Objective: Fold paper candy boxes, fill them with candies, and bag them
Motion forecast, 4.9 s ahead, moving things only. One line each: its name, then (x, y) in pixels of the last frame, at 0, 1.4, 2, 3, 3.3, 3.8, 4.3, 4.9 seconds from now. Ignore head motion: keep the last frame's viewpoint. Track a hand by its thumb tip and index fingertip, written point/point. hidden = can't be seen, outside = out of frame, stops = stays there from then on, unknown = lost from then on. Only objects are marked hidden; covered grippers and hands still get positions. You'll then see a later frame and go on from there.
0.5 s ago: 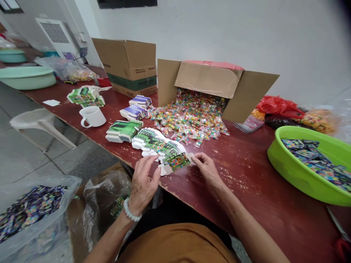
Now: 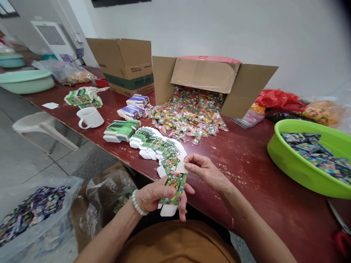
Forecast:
green printed paper candy box: (173, 188) (181, 184) (175, 182) (172, 187) (173, 196) (146, 206) (172, 184) (172, 189)
small clear candy packet: hidden hidden hidden hidden (196, 140) (199, 140) (176, 169) hidden
left hand: (178, 192)/(193, 192) (180, 179)/(175, 166) (175, 170)/(174, 162) (172, 167)/(179, 164) (174, 187)/(175, 183) (149, 213)/(153, 204) (176, 190)/(180, 169) (173, 171)/(182, 171)
right hand: (185, 165)/(185, 166) (186, 169)/(185, 166) (185, 169)/(185, 172) (179, 174)/(175, 174) (195, 140)/(194, 138) (199, 139)/(198, 142) (181, 166)/(182, 168) (176, 174)/(174, 169)

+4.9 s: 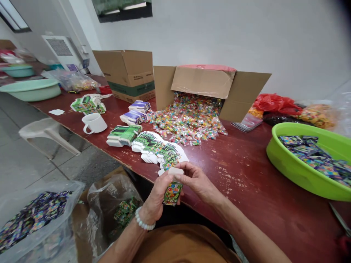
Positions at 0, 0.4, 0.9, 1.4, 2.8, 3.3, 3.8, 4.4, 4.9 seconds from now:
green printed paper candy box: (172, 165) (172, 165) (172, 165) (173, 168) (172, 186) (173, 188) (175, 194) (183, 193) (185, 191)
left hand: (173, 173)/(182, 174) (165, 167)/(180, 166) (169, 173)/(175, 169) (120, 189)/(117, 186) (171, 200)/(186, 190) (172, 212)/(192, 188) (176, 230)/(201, 191) (194, 222)/(202, 197) (198, 218)/(198, 201)
right hand: (177, 176)/(175, 172) (175, 175)/(174, 178) (168, 194)/(167, 182) (179, 164)/(185, 157) (180, 167)/(176, 161) (186, 177)/(177, 164) (187, 188)/(173, 167) (187, 185)/(191, 162) (196, 185)/(196, 184)

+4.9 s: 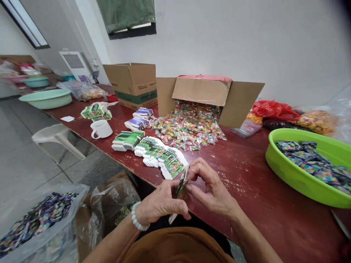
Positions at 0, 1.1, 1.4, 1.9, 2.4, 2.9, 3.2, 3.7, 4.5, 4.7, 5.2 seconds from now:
green printed paper candy box: (180, 189) (182, 188) (179, 184) (180, 189) (177, 196) (173, 215) (170, 205) (168, 182) (182, 167) (181, 166) (185, 168)
left hand: (190, 213)/(193, 200) (191, 205)/(193, 204) (188, 200)/(192, 191) (187, 196)/(193, 199) (182, 198)/(197, 189) (183, 213)/(189, 223) (182, 197)/(186, 205) (181, 177)/(183, 190) (189, 168)/(187, 162) (187, 167)/(185, 160) (184, 168)/(181, 155)
right hand: (191, 186)/(191, 184) (190, 179)/(190, 181) (196, 171)/(196, 163) (186, 190)/(183, 187) (188, 190)/(182, 183) (187, 196)/(187, 197) (187, 191)/(189, 194) (180, 178)/(182, 171) (189, 157)/(187, 162) (188, 161)/(185, 157) (191, 163)/(191, 155)

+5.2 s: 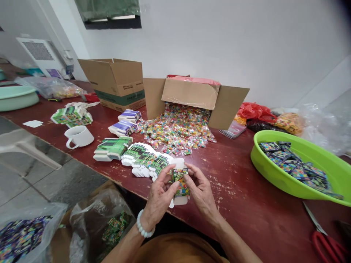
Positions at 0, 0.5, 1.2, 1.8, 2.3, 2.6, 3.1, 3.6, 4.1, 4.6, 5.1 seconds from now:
green printed paper candy box: (180, 183) (180, 195) (178, 197) (177, 195) (174, 204) (152, 232) (136, 235) (157, 197) (159, 199) stops
small clear candy packet: hidden hidden hidden hidden hidden (193, 150) (191, 150) (169, 176) hidden hidden hidden
left hand: (179, 182)/(175, 167) (180, 180)/(179, 178) (177, 176)/(184, 184) (174, 173)/(186, 192) (175, 194)/(175, 187) (154, 234)/(157, 216) (134, 252)/(140, 233) (166, 203)/(168, 188) (163, 186)/(170, 185) (159, 177)/(170, 183) (157, 171)/(175, 175)
right hand: (185, 176)/(185, 166) (184, 175)/(187, 180) (184, 178)/(182, 180) (182, 177)/(183, 181) (188, 152)/(190, 150) (190, 152)/(191, 153) (187, 150)/(189, 152) (172, 172)/(174, 174) (171, 175)/(169, 177) (166, 182)/(165, 184) (165, 184)/(166, 184)

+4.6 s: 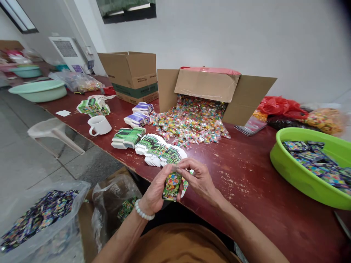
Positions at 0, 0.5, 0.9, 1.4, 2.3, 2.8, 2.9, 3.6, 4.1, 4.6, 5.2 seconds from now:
green printed paper candy box: (172, 186) (173, 186) (170, 186) (172, 185) (159, 190) hidden hidden hidden hidden hidden hidden
green printed paper candy box: (185, 183) (185, 183) (185, 183) (185, 183) (185, 183) (183, 179) (183, 179) (179, 193) (179, 189) (185, 182) (184, 189)
left hand: (171, 165)/(181, 172) (169, 159)/(186, 165) (172, 165)/(180, 169) (170, 160)/(185, 174) (160, 169)/(170, 168) unknown
right hand: (178, 170)/(176, 172) (177, 172)/(177, 173) (174, 173)/(172, 173) (173, 171)/(176, 172) (159, 203)/(156, 175) (183, 181)/(190, 165) (185, 182)/(192, 168) (187, 172)/(187, 169) (188, 181)/(187, 163) (189, 170)/(189, 162) (185, 168)/(187, 174)

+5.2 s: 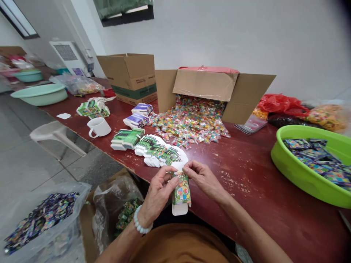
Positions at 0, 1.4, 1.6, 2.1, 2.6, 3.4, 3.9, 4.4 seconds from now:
green printed paper candy box: (181, 190) (176, 188) (179, 188) (167, 205) (147, 202) (183, 182) (177, 183) (174, 185)
small clear candy packet: hidden hidden hidden hidden (204, 140) (189, 171) hidden hidden
left hand: (180, 178)/(178, 174) (172, 171)/(182, 168) (176, 171)/(182, 167) (167, 200)/(165, 199) (148, 208)/(153, 200) (185, 186)/(188, 172) (175, 166)/(184, 164) (171, 163)/(184, 161)
right hand: (183, 169)/(186, 175) (180, 172)/(182, 178) (180, 178)/(181, 181) (207, 142)/(204, 139) (204, 141)/(203, 140) (186, 162)/(188, 166) (183, 167)/(180, 158) (180, 173)/(177, 177)

